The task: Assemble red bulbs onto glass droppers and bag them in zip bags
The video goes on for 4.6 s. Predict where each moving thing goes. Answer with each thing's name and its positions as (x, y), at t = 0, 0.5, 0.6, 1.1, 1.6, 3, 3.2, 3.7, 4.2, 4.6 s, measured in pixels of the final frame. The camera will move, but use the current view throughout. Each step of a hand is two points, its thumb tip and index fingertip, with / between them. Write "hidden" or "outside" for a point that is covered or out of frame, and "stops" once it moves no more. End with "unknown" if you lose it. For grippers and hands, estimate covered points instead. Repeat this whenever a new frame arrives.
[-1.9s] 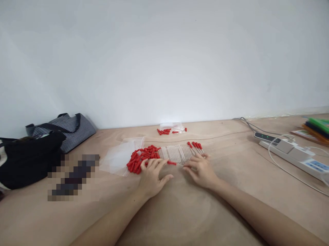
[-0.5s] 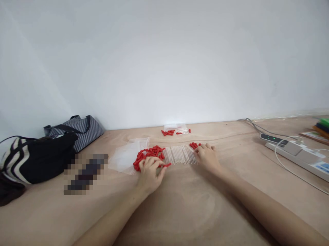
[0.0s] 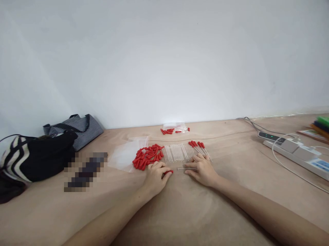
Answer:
red rubber bulb: (169, 172) (170, 168) (171, 168) (171, 167) (173, 169) (174, 164) (192, 144) (196, 144) stops
clear glass dropper tube: (183, 168) (182, 166) (182, 167) (180, 168) (179, 170) (183, 164) (199, 151) (202, 151) hidden hidden
left hand: (171, 172)/(173, 173) (171, 171)/(172, 169) (171, 171)/(173, 170) (173, 169)/(176, 169) (173, 171)/(176, 172) (174, 173)/(174, 160) (165, 167)/(165, 155) (163, 165)/(163, 158) (159, 159)/(156, 159) (158, 167)/(157, 165)
right hand: (186, 171)/(185, 169) (186, 166)/(186, 169) (185, 167)/(185, 170) (182, 170)/(179, 171) (184, 169)/(179, 172) (188, 164)/(187, 165) (200, 150)/(200, 152) (203, 150)/(203, 152) (193, 151)/(194, 155) (191, 148)/(194, 154)

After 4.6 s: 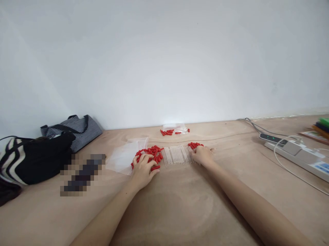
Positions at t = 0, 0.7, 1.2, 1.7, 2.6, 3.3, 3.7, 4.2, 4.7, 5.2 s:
red rubber bulb: (156, 167) (173, 175) (173, 173) (173, 173) (174, 177) (172, 177) (171, 177) (171, 175) (193, 146) (191, 145)
clear glass dropper tube: (193, 154) (183, 173) (183, 174) (181, 174) (181, 177) (180, 176) (181, 176) (182, 173) (199, 153) (197, 153)
left hand: (157, 170)/(156, 167) (174, 177)/(177, 173) (173, 175)/(175, 174) (173, 174)/(176, 174) (176, 178)/(176, 181) (174, 178)/(175, 177) (175, 177)/(174, 179) (172, 177)/(174, 170) (167, 174)/(169, 165) (162, 168)/(162, 163)
right hand: (191, 149)/(194, 156) (187, 173)/(185, 175) (186, 174)/(184, 176) (185, 176)/(183, 178) (184, 176)/(183, 179) (181, 177)/(181, 175) (186, 174)/(185, 178) (186, 171)/(186, 174) (198, 151)/(198, 154) (195, 152)/(197, 155)

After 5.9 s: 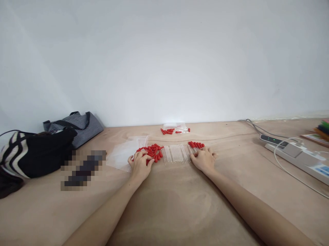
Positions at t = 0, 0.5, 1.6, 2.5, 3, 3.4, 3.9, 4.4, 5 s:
red rubber bulb: (149, 161) (169, 170) (170, 168) (171, 174) (171, 176) (170, 173) (183, 148) (190, 144) (189, 144)
clear glass dropper tube: (192, 154) (184, 172) (180, 168) (179, 174) (179, 175) (178, 173) (190, 157) (195, 153) hidden
left hand: (152, 159)/(152, 161) (163, 171)/(164, 172) (169, 170)/(171, 170) (172, 174)/(175, 177) (175, 176)/(175, 180) (175, 176)/(175, 176) (162, 169)/(163, 158) (155, 162)/(155, 159) (157, 160)/(157, 160)
right hand: (192, 153)/(194, 158) (190, 172)/(191, 174) (186, 169)/(184, 171) (188, 175)/(180, 175) (183, 174)/(181, 177) (181, 171)/(181, 176) (192, 158)/(193, 163) (194, 152)/(194, 155) (191, 152)/(192, 156)

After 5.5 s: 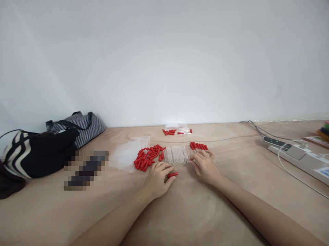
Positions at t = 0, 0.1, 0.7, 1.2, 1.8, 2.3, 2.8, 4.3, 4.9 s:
red rubber bulb: (173, 175) (173, 174) (172, 170) (172, 172) (174, 176) (176, 179) (173, 176) (192, 145) (190, 146)
clear glass dropper tube: (191, 159) (187, 167) (182, 172) (181, 174) (182, 175) (182, 178) (183, 175) (196, 154) hidden
left hand: (174, 177)/(176, 170) (175, 176)/(177, 172) (173, 172)/(175, 172) (174, 172)/(176, 173) (176, 176)/(177, 178) (178, 179)/(178, 181) (178, 179)/(177, 174) (160, 162)/(161, 158) (159, 159)/(159, 161)
right hand: (191, 160)/(191, 162) (193, 168)/(191, 169) (190, 175)/(185, 175) (189, 177)/(183, 177) (193, 176)/(185, 177) (188, 177)/(185, 180) (187, 174)/(184, 177) (193, 149)/(195, 153) (192, 150)/(193, 154)

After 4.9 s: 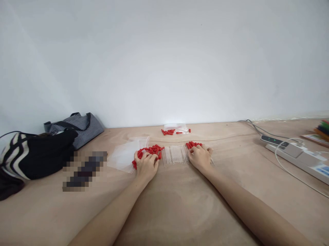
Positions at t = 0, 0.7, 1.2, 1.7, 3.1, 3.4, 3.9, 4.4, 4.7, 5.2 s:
red rubber bulb: (155, 161) (172, 173) (170, 175) (170, 173) (172, 177) (173, 178) (174, 180) (173, 177) (173, 177) (172, 164)
clear glass dropper tube: hidden (188, 155) (185, 176) (182, 175) (180, 177) (180, 178) (181, 179) (180, 177) (181, 177) (182, 169)
left hand: (157, 159)/(158, 161) (175, 180)/(176, 172) (170, 175)/(172, 175) (172, 173)/(174, 175) (172, 178)/(175, 182) (174, 179)/(176, 182) (177, 180)/(177, 183) (176, 177)/(177, 178) (177, 179)/(176, 180) (172, 174)/(171, 163)
right hand: (191, 150)/(192, 154) (191, 151)/(193, 154) (194, 174)/(196, 176) (186, 174)/(185, 176) (188, 178)/(182, 180) (190, 178)/(183, 179) (183, 177)/(184, 183) (185, 175)/(184, 180) (184, 174)/(183, 181) (189, 170)/(186, 171)

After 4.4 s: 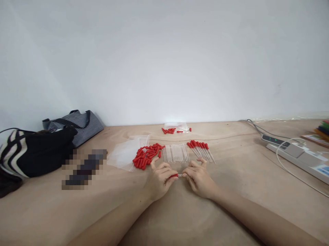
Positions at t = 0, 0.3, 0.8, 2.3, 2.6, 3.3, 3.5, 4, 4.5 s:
red rubber bulb: (174, 176) (174, 176) (172, 163) (187, 145) stops
clear glass dropper tube: (181, 176) (182, 175) (183, 167) hidden hidden (192, 153) stops
clear glass dropper tube: hidden hidden hidden (187, 153) (189, 158) (183, 170) (182, 169) (181, 171) (180, 172)
left hand: (177, 176)/(178, 177) (178, 177)/(177, 178) (173, 172)/(172, 162) (167, 173)/(168, 172) (166, 175)/(168, 173) (173, 171)/(176, 172) stops
right hand: (186, 173)/(184, 179) (185, 173)/(184, 180) (190, 168)/(187, 169) (189, 147)/(192, 153) (193, 158)/(194, 160) (188, 170)/(185, 172) (187, 169)/(186, 171) (186, 170)/(185, 174) (186, 171)/(183, 174)

